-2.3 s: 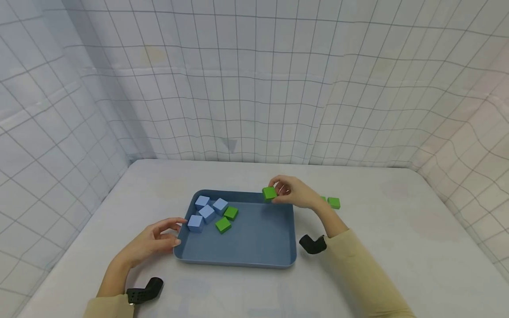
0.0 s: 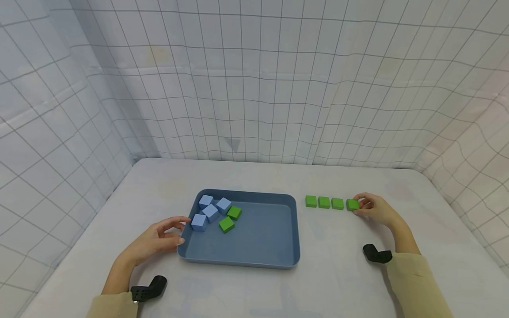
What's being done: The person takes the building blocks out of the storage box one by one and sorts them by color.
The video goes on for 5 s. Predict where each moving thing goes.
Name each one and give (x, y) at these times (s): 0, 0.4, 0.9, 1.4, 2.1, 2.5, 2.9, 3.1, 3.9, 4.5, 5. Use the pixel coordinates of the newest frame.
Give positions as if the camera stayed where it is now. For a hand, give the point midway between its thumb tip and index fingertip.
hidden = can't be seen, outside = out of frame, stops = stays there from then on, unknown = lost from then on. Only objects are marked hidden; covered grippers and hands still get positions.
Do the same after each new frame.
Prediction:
right hand: (345, 206) (345, 206) (344, 198) (315, 184) (265, 184) (249, 187) (240, 193) (235, 198) (228, 210) stops

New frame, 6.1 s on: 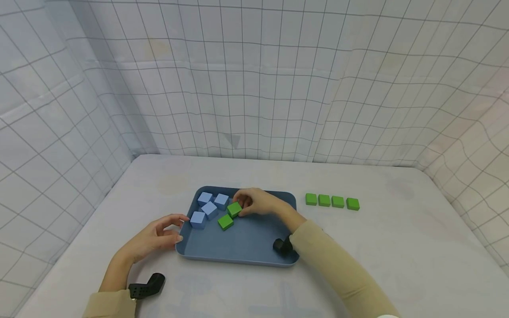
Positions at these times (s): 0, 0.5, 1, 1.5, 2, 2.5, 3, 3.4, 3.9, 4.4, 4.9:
green block: (234, 209) (242, 200) (259, 190) (280, 189) (299, 192) (321, 197) (349, 199) (363, 200) (368, 203) stops
right hand: (228, 208) (237, 200) (253, 190) (275, 191) (293, 194) (315, 198) (341, 200) (356, 201) (362, 204) stops

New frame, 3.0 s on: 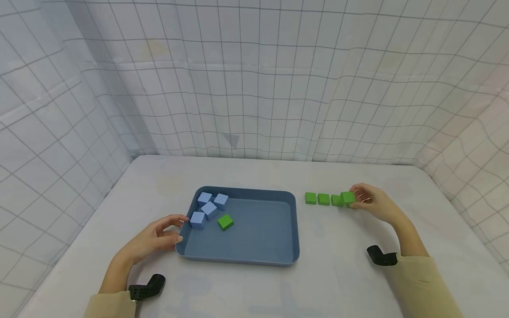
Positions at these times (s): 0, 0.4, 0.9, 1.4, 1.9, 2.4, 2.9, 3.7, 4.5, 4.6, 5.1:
green block: (348, 198) (362, 199) (368, 202) stops
right hand: (341, 199) (356, 200) (362, 203) (360, 204) (360, 205) (360, 202) (341, 189) (277, 177) (233, 190) (229, 193) (220, 208)

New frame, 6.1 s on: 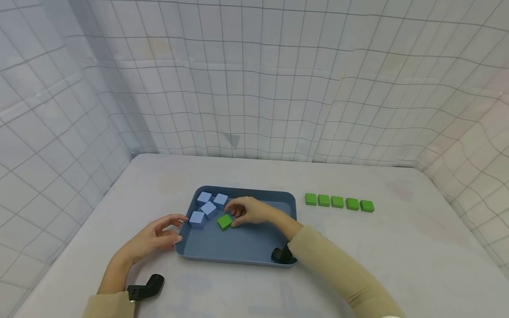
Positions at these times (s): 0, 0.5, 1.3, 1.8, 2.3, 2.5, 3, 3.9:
green block: (224, 222) (225, 222) (225, 219) (229, 213) (240, 200) (247, 196) (271, 189) (325, 188)
right hand: (220, 219) (219, 220) (220, 218) (224, 212) (236, 201) (242, 197) (266, 190) (318, 190)

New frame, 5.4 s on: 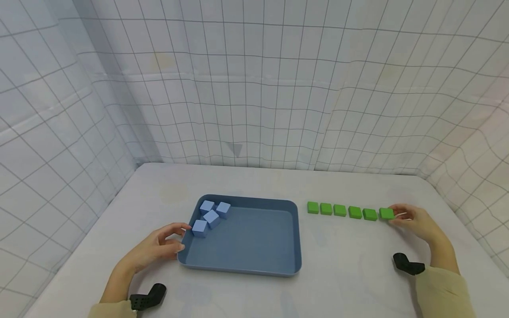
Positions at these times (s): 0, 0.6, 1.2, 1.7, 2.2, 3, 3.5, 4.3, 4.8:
right hand: (381, 214) (378, 216) (376, 216) (378, 207) (346, 187) (275, 177) (244, 181) (219, 202) (217, 208)

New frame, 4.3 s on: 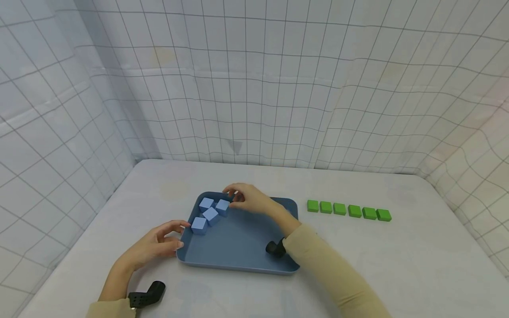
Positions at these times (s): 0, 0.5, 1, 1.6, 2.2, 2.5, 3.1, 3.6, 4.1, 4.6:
light blue cube: (223, 208) (223, 208) (221, 210) (223, 211) (226, 207) (230, 201) (254, 192) (278, 193) (300, 204) (311, 218)
right hand: (219, 199) (216, 205) (215, 208) (216, 210) (219, 207) (224, 201) (247, 192) (272, 195) (293, 205) (305, 219)

